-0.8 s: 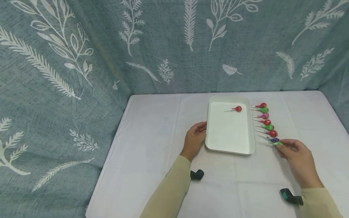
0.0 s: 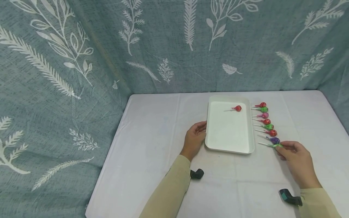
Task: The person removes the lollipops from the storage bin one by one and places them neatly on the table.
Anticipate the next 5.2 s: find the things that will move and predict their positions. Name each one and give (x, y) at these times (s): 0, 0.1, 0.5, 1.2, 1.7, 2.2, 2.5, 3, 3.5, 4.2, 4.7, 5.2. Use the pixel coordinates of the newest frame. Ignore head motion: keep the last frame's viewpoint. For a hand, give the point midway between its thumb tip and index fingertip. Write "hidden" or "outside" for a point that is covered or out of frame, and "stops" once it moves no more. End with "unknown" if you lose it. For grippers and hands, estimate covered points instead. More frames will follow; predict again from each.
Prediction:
right hand: (269, 143) (269, 143) (270, 143) (276, 134) (259, 125) (243, 126) (232, 124) (224, 117) (219, 108) (219, 104) (223, 108) (221, 111)

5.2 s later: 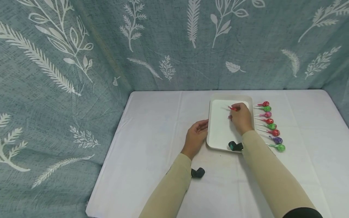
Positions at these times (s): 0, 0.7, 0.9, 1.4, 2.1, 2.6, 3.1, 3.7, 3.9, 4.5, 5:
red lollipop: (234, 109) (234, 105) (233, 106) (235, 107) (244, 114) (255, 119) (275, 132) (283, 146) (284, 151) (282, 153) (281, 152)
right hand: (223, 109) (222, 105) (222, 105) (226, 106) (234, 112) (245, 117) (265, 130) (274, 143) (275, 146) (274, 149) (274, 148)

